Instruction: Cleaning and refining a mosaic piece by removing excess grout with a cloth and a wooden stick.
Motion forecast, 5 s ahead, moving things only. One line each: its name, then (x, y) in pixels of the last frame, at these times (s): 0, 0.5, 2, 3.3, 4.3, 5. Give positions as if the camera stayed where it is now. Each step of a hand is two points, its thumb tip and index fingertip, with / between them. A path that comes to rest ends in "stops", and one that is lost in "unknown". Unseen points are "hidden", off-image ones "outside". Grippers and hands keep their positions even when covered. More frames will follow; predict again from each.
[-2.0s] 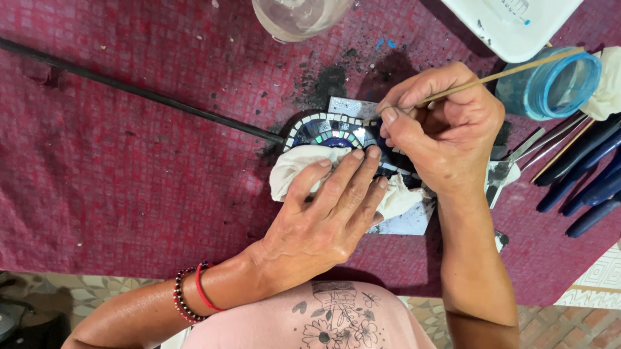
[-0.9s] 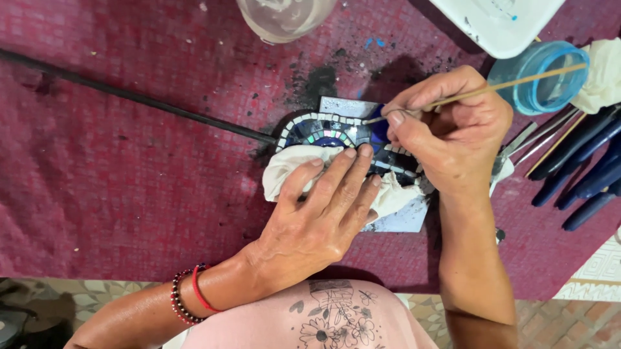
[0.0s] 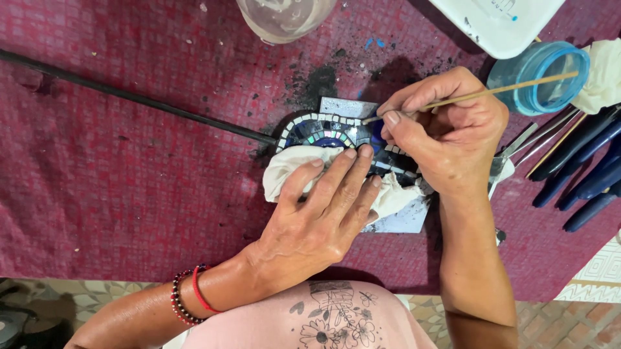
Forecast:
thin wooden stick: (471, 96) (468, 96) (426, 82) (426, 81) (426, 79) (499, 124)
right hand: (385, 111)/(414, 111) (382, 111)/(410, 110) (339, 107)/(366, 105) (341, 107)/(366, 100) (340, 106)/(366, 100) (424, 105)/(449, 108)

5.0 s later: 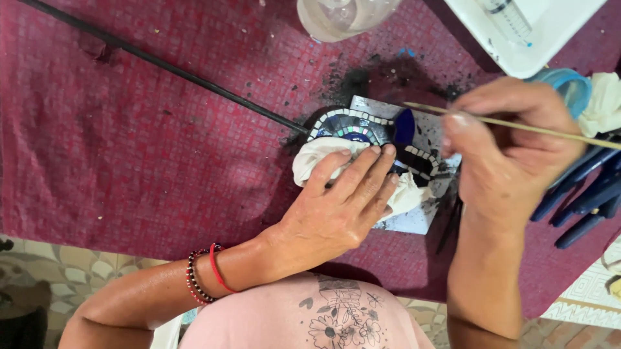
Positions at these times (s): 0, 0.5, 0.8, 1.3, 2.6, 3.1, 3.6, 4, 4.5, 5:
thin wooden stick: (519, 126) (514, 222) (505, 240) (478, 222) (471, 218) stops
off-white cleaning cloth: (347, 170) (367, 179) (387, 180) (360, 131) (356, 127) stops
left hand: (396, 209)/(392, 179) (400, 214)/(397, 209) (385, 197)/(383, 185) (410, 192)/(420, 185) (409, 181)/(393, 186) stops
right hand: (453, 106)/(476, 111) (490, 196)/(500, 197) (481, 209)/(494, 216) (454, 188)/(469, 207) (446, 183)/(463, 202) stops

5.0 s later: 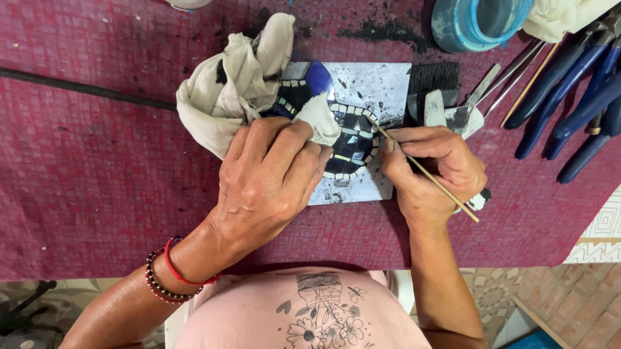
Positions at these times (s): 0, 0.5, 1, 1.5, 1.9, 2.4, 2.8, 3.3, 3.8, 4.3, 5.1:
thin wooden stick: (424, 170) (424, 170) (425, 170) (426, 169) (426, 171) (426, 173) (427, 173) (444, 185) (421, 190) (422, 192) (442, 194)
off-white cleaning cloth: (246, 94) (247, 95) (247, 94) (246, 94) (248, 92) (248, 92) (248, 91) (248, 92) (252, 90) (252, 92) (258, 102)
left hand: (329, 142)/(311, 152) (329, 143)/(311, 152) (330, 142)/(311, 151) (329, 142)/(310, 151) (328, 140)/(310, 152) (328, 139)/(309, 152) (327, 138)/(310, 151) (328, 138)/(309, 150) (331, 139)/(313, 151) (332, 141)/(314, 148) (365, 153)/(376, 151)
right hand: (390, 136)/(407, 153) (389, 135)/(408, 153) (390, 136)/(409, 152) (394, 136)/(411, 152) (392, 137)/(409, 154) (393, 136)/(409, 154) (395, 138)/(410, 155) (413, 150)/(431, 168) (395, 153)/(409, 175) (396, 156)/(411, 176) (425, 156)/(436, 176)

